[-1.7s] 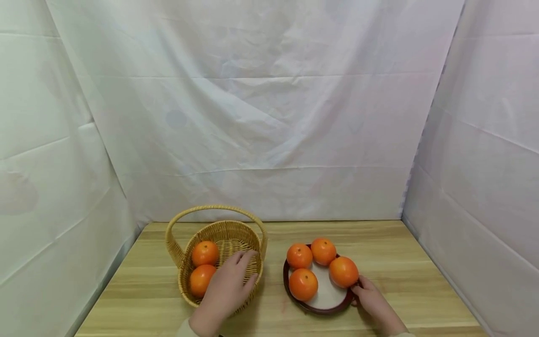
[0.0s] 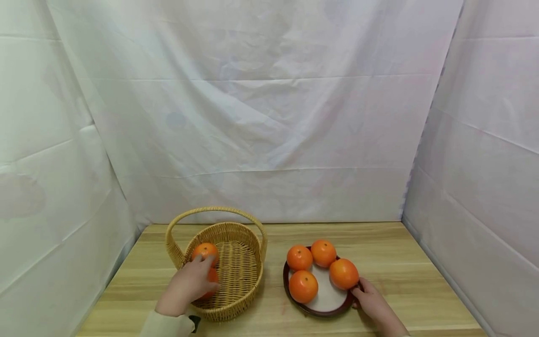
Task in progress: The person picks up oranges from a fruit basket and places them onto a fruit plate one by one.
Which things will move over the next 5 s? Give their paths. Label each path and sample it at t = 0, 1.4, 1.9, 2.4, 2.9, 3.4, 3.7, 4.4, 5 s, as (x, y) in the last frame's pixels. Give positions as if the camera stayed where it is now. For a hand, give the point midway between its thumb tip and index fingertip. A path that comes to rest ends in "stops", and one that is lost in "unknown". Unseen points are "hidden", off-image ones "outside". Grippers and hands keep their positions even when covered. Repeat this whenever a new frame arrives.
large orange: (205, 283) (207, 281) (210, 276) (217, 272) (228, 272) (243, 274) (251, 276) (269, 282) (289, 288)
left hand: (216, 276) (207, 285) (211, 280) (219, 275) (230, 275) (245, 277) (252, 278) (272, 285) (293, 292)

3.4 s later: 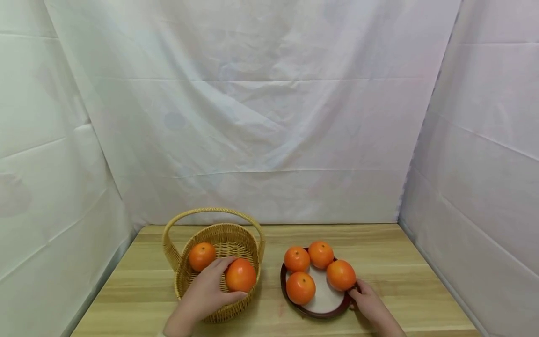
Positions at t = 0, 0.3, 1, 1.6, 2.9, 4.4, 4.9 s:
large orange: (241, 275) (248, 277) (267, 283) (287, 290) (324, 300) (332, 294) (332, 299)
left hand: (242, 278) (250, 279) (270, 286) (291, 293) (328, 304) (335, 298) (334, 301)

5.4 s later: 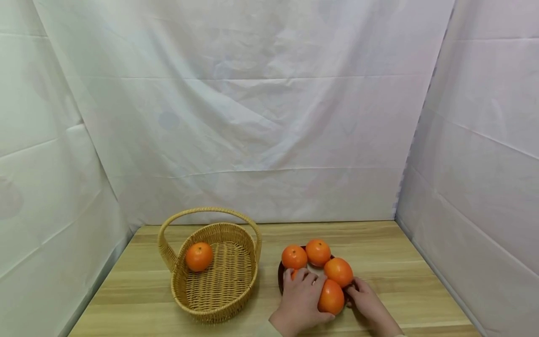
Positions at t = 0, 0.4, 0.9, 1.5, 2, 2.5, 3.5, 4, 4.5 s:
left hand: (332, 299) (333, 299) (333, 297) (327, 292) (322, 290) (318, 288) (305, 279) (298, 272) (292, 267)

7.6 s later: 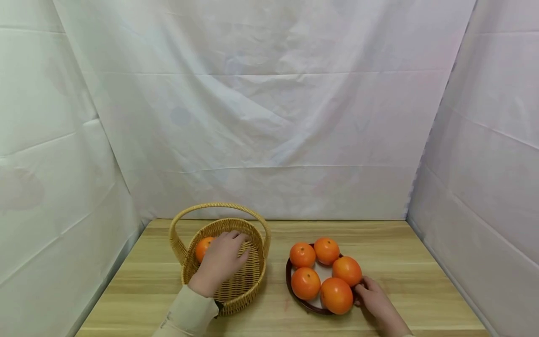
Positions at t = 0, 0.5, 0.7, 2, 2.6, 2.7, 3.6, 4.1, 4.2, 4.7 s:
orange: (207, 251) hidden hidden (209, 249) (213, 248) (213, 248) (217, 249) stops
left hand: (249, 247) (235, 244) (230, 244) (215, 247) (214, 249) stops

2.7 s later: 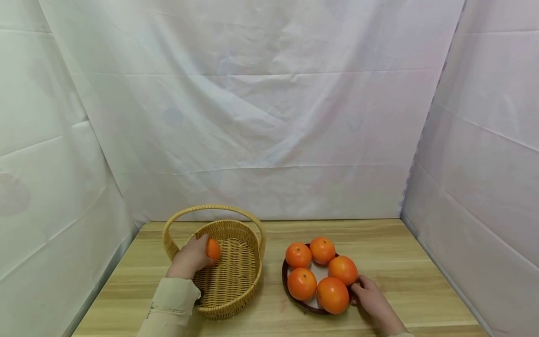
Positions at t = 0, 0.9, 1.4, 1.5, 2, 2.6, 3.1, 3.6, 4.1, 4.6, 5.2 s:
orange: (208, 251) (212, 252) (214, 252) (214, 252) (213, 252) (214, 251) (214, 248) (217, 245) (223, 246) (231, 253) (240, 261)
left hand: (209, 252) (211, 253) (212, 254) (212, 253) (212, 254) (214, 256) (214, 253) (218, 249) (223, 249) (231, 256) (240, 265)

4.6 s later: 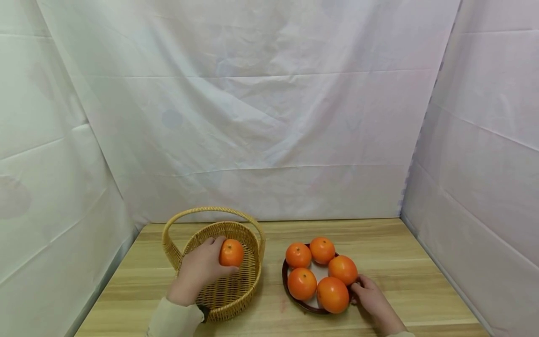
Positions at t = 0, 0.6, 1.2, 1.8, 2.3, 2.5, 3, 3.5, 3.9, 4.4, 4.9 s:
orange: (231, 254) (240, 261) (252, 268) (260, 268) (270, 268) (273, 268) (281, 267) (290, 262) (297, 260) (304, 260) (309, 259)
left hand: (231, 257) (241, 265) (253, 271) (262, 271) (273, 272) (277, 272) (284, 269) (293, 265) (300, 263) (307, 261) (313, 261)

